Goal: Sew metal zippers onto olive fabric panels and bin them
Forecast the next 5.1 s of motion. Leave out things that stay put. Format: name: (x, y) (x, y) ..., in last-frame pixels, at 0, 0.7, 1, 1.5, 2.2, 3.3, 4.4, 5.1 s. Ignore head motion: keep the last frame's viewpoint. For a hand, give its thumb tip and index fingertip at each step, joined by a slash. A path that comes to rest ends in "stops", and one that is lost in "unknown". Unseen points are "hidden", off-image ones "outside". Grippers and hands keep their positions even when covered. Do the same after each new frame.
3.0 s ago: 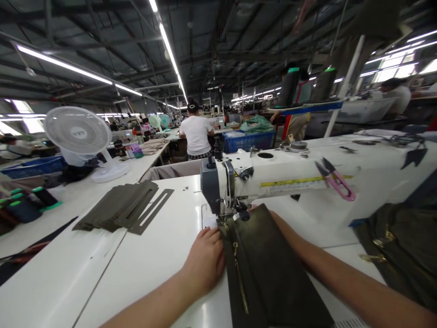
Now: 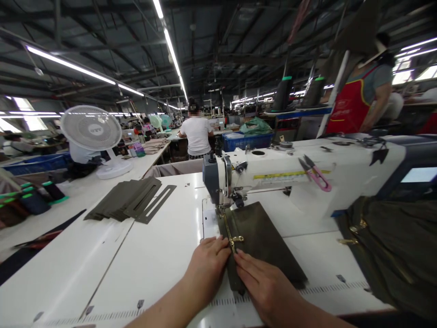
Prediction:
olive fabric panel with gold zipper: (256, 244) (252, 226) (250, 220) (244, 220) (247, 221) (247, 207) stops
left hand: (226, 255)/(234, 252) (223, 233)/(232, 231) (221, 227)/(231, 225) (216, 237)/(227, 226) (220, 241)/(230, 234) (221, 226)/(221, 227) (219, 223)/(225, 226) (219, 221)/(223, 222)
right hand: (249, 276)/(230, 266) (238, 250)/(228, 245) (234, 241)/(225, 237) (230, 216)/(234, 216) (237, 251)/(227, 234) (230, 222)/(230, 228) (230, 224)/(223, 218) (229, 217)/(224, 218)

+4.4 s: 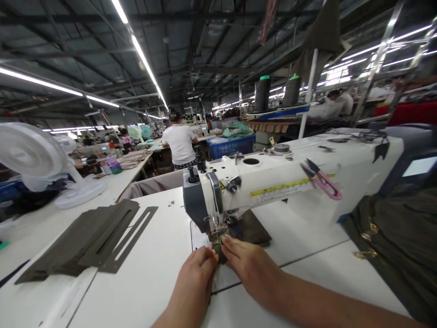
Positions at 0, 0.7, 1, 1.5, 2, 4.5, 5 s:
olive fabric panel with gold zipper: (244, 232) (241, 230) (242, 229) (242, 228) (269, 264) (269, 273) (269, 273)
left hand: (215, 263)/(223, 264) (214, 255)/(219, 256) (212, 254)/(217, 257) (214, 251)/(217, 256) (241, 298)/(249, 286) (218, 260)/(224, 261) (217, 261)/(223, 260)
right hand: (228, 258)/(219, 250) (226, 248)/(219, 249) (224, 247)/(218, 250) (225, 249)/(221, 247) outside unknown

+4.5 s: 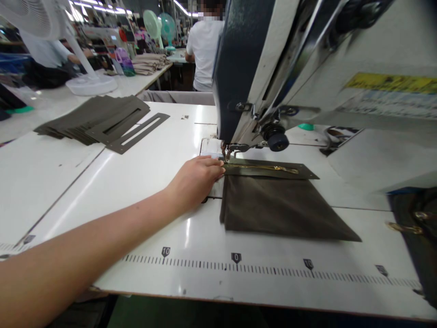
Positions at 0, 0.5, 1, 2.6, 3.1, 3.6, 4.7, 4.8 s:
olive fabric panel with gold zipper: (277, 199) (276, 199) (276, 197) (274, 185) (269, 188) (287, 192) (269, 188) (269, 187)
left hand: (222, 173)/(227, 177) (220, 174)/(226, 176) (236, 187)/(233, 183) (305, 253)/(318, 233) (325, 254)/(328, 214) (232, 190)/(234, 191) (224, 165)/(222, 168) (224, 165)/(223, 167)

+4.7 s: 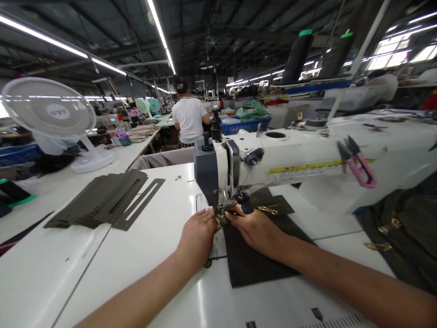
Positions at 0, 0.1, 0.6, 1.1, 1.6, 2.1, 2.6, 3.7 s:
olive fabric panel with gold zipper: (263, 237) (262, 236) (261, 235) (261, 236) (265, 240) (302, 304) (294, 320) outside
left hand: (221, 223)/(220, 224) (221, 223)/(221, 224) (219, 222)/(220, 224) (218, 224)/(221, 224) (213, 229)/(214, 216) (246, 272)/(234, 260) (231, 300)/(218, 271) unknown
right hand: (234, 221)/(224, 219) (234, 220)/(224, 219) (234, 220)/(224, 220) (234, 221)/(224, 219) (229, 241)/(236, 209) outside/(256, 265) outside/(251, 293) (192, 288)/(202, 295)

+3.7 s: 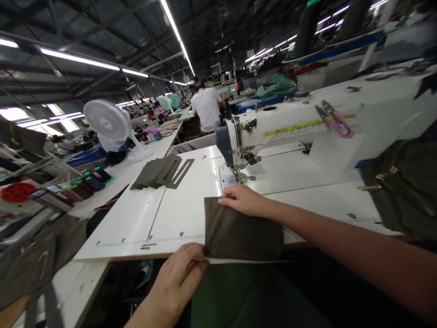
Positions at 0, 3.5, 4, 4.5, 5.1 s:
olive fabric panel with gold zipper: hidden outside outside (325, 218) (327, 212)
right hand: (219, 201)/(225, 205) outside outside (349, 217)/(330, 216) (329, 153)/(325, 162)

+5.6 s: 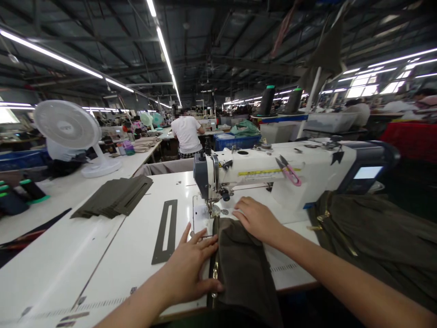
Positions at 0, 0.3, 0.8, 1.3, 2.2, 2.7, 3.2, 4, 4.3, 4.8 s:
olive fabric panel with gold zipper: (242, 264) (245, 262) (251, 255) (249, 251) (244, 248) (244, 248) (244, 248) (244, 257) (245, 256) (239, 245)
slotted olive fabric strip: (166, 230) (166, 230) (166, 230) (166, 230) (166, 230) (179, 249) (194, 270) (216, 261) (219, 258) (211, 242)
left hand: (224, 293)/(227, 241) (234, 301)/(226, 234) (235, 291)/(222, 231) (235, 289)/(223, 232) (217, 317)/(231, 288) (176, 298)/(183, 261) (184, 285)/(194, 257) (205, 231)/(214, 225) stops
right hand: (233, 212)/(233, 214) (242, 244)/(245, 233) (253, 216)/(254, 208) (229, 232)/(225, 219) (226, 240)/(218, 223) (225, 240)/(212, 223) (224, 237)/(213, 221) (225, 243)/(212, 226) (225, 241)/(212, 224) (213, 237)/(209, 216)

